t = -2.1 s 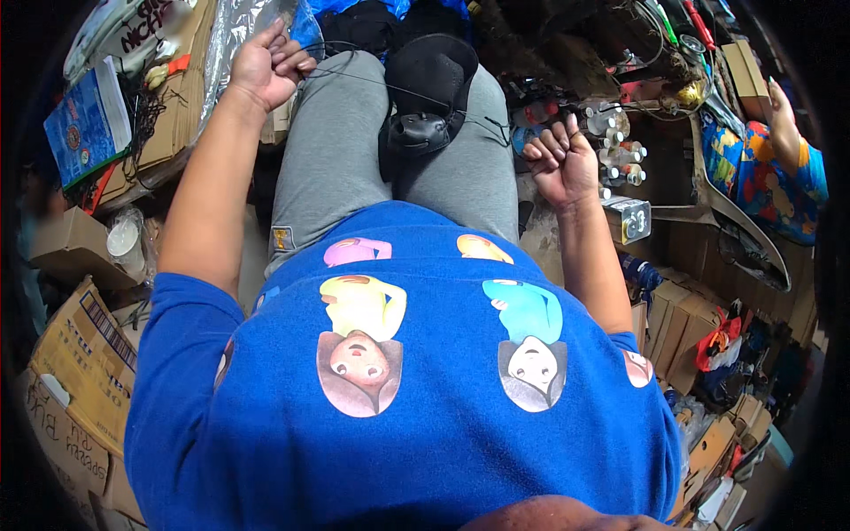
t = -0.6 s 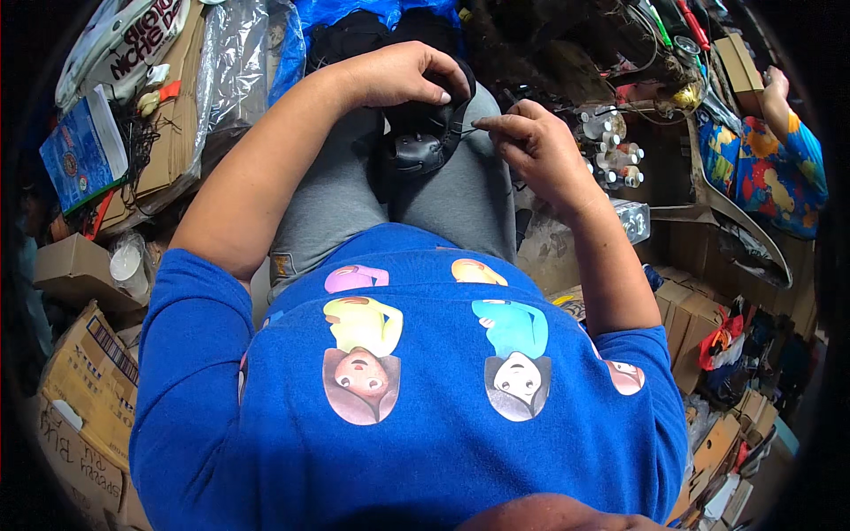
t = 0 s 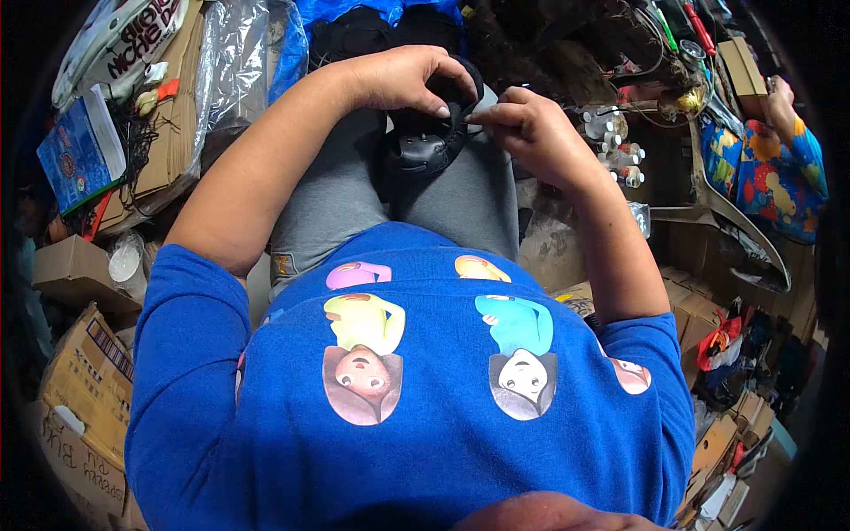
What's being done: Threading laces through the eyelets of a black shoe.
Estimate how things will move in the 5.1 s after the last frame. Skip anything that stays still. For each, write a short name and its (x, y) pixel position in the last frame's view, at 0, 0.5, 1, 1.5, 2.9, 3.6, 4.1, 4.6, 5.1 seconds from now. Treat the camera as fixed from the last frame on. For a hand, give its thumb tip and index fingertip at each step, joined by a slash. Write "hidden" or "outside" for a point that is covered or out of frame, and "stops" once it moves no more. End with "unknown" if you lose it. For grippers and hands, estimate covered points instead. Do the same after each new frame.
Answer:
left hand: (442, 116)/(473, 98) (440, 114)/(471, 96) (388, 126)/(406, 115) (414, 123)/(428, 112) (423, 124)/(436, 115) (441, 124)/(440, 114) (425, 117)/(430, 106) (432, 121)/(438, 113) (432, 120)/(439, 112)
right hand: (503, 136)/(478, 121) (488, 134)/(470, 116) (478, 161)/(461, 132) (503, 132)/(469, 120) (486, 132)/(464, 118) (462, 122)/(466, 115) (492, 147)/(498, 136) (498, 146)/(503, 136) (537, 107)/(539, 109)

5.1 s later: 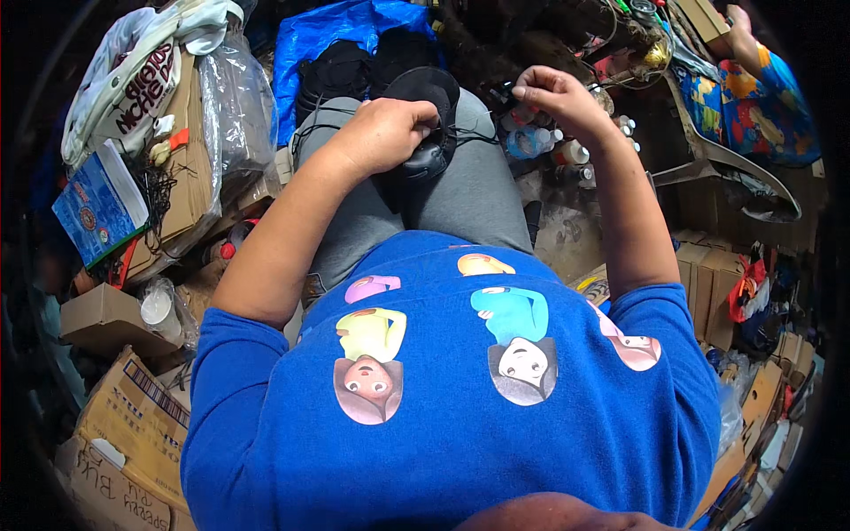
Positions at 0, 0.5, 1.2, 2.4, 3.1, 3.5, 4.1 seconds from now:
thin black lace: (464, 135) (464, 136) (449, 129) (438, 115) (450, 121) (455, 123) (452, 128)
left hand: (425, 130)/(429, 122) (426, 130)/(431, 123) (400, 135)/(411, 126) unknown
right hand: (514, 97)/(517, 99) (517, 120)/(520, 121) (478, 120)/(479, 115) (666, 205)/(663, 196) (508, 122)/(503, 115) (480, 119)/(469, 108) (475, 127)/(465, 119)

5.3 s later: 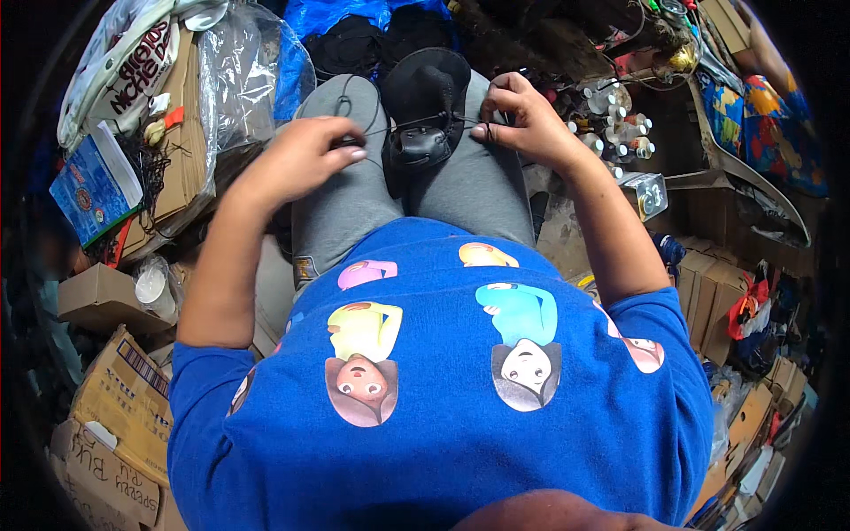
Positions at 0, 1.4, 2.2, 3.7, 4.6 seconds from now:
black shoe: (425, 106) (426, 101) (443, 104) (422, 114) (418, 113)
thin black lace: (456, 119) (467, 110) (439, 138) (454, 119) (457, 123)
left hand: (353, 149)/(351, 132) (423, 173)/(429, 129) (381, 137)/(403, 122) (435, 91)/(442, 59) (425, 101)/(454, 94)
right hand: (482, 130)/(489, 114) (460, 95)/(443, 57) (453, 124)/(470, 116) (452, 125)/(478, 131) (480, 115)/(472, 106)

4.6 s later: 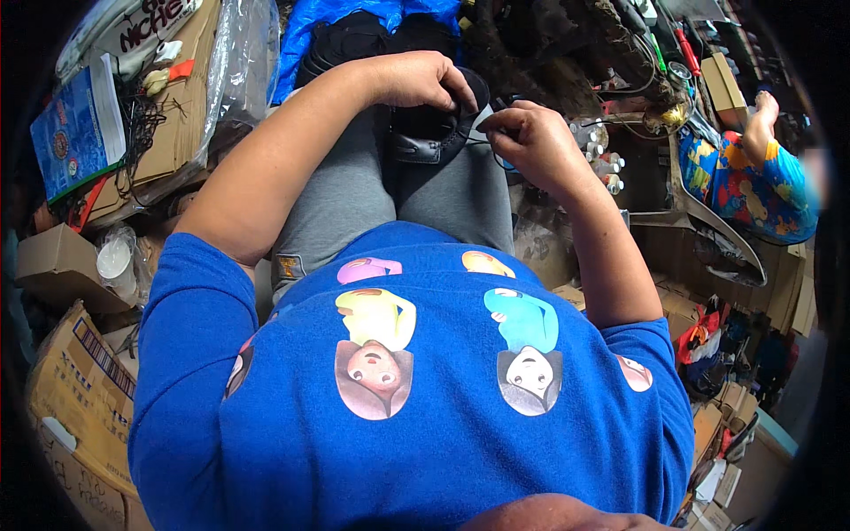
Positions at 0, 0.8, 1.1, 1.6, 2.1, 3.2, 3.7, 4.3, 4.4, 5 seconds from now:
thin black lace: (471, 139) (471, 144) (472, 135) (458, 129) (449, 131) (458, 134) (460, 135) (453, 135) (453, 131) (469, 135)
left hand: (447, 113)/(473, 111) (453, 125)/(476, 121) (448, 127)/(478, 115) (421, 85)/(446, 70) (398, 127)/(408, 119) (409, 120)/(426, 115) (430, 125)/(444, 116) (437, 128)/(438, 115) (433, 122)/(434, 110) (436, 123)/(439, 120)
right hand: (496, 137)/(489, 127) (495, 147)/(485, 132) (494, 140)/(480, 128) (477, 139)/(473, 125) (483, 156)/(464, 131) (488, 142)/(468, 128) (483, 147)/(467, 129) (463, 133)/(468, 126) (470, 131)/(476, 124) (522, 136)/(521, 138)

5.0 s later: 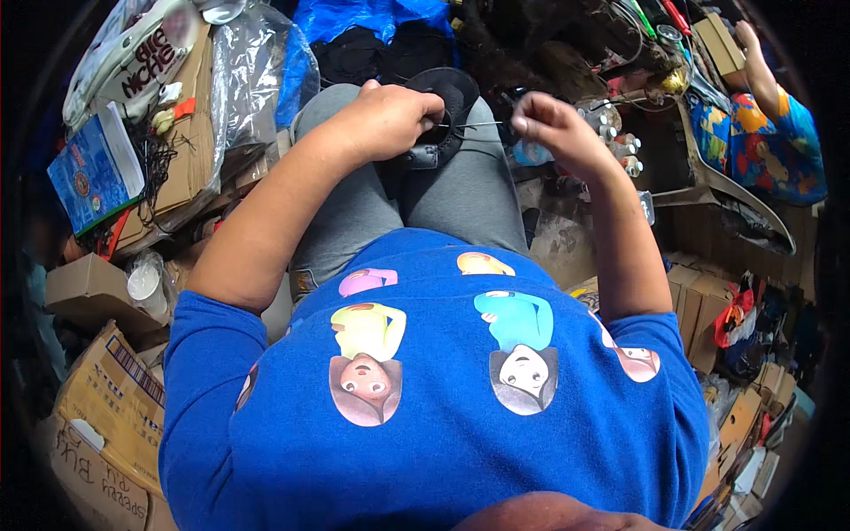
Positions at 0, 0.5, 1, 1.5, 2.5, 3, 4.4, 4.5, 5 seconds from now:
thin black lace: (464, 133) (460, 127) (457, 128) (448, 127) (447, 130) (442, 126) (457, 134) stops
left hand: (429, 125)/(433, 122) (418, 128)/(425, 121) (323, 126)/(339, 118) (347, 61)/(371, 68) (60, 154)/(59, 140) (372, 123)/(374, 112) (442, 131)/(456, 122) (442, 132)/(460, 123) (412, 119)/(418, 86)
right hand: (515, 126)/(516, 128) (484, 126)/(486, 122) (514, 131)/(510, 126) (516, 69)/(504, 76) (647, 223)/(649, 207) (471, 133)/(482, 142) (487, 149)/(471, 140) (492, 148)/(475, 143) (475, 128)/(470, 118)

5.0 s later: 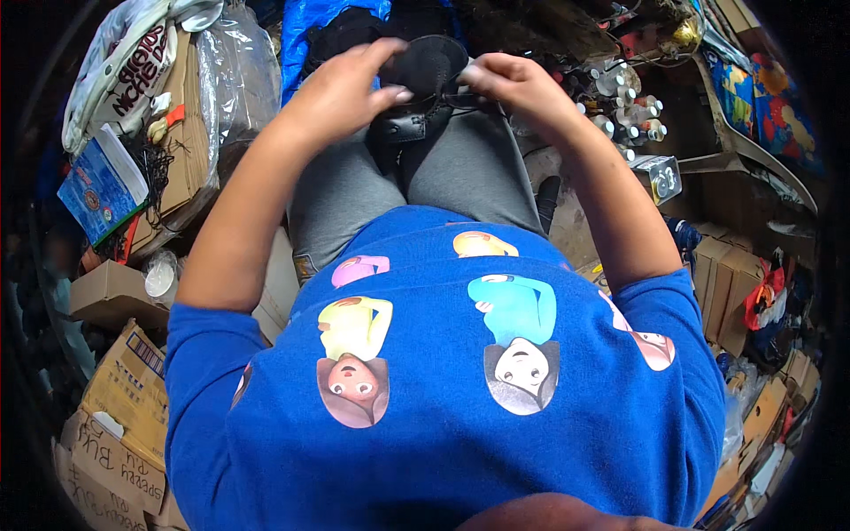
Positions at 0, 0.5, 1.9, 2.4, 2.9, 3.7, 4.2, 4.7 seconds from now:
black shoe: (421, 90) (418, 88) (430, 96) (437, 97) (433, 93) stops
thin black lace: (452, 98) (453, 89) (279, 135) (315, 171) (356, 212) (353, 193) stops
left hand: (395, 92)/(398, 57) (267, 27)/(289, 38) (152, 108)/(144, 88) unknown
right hand: (465, 94)/(460, 83) (535, 37)/(508, 41) (444, 95)/(463, 89) (456, 94)/(481, 94) (454, 88)/(475, 68) (495, 116)/(479, 101) (489, 112)/(473, 98) (474, 107)/(464, 99)

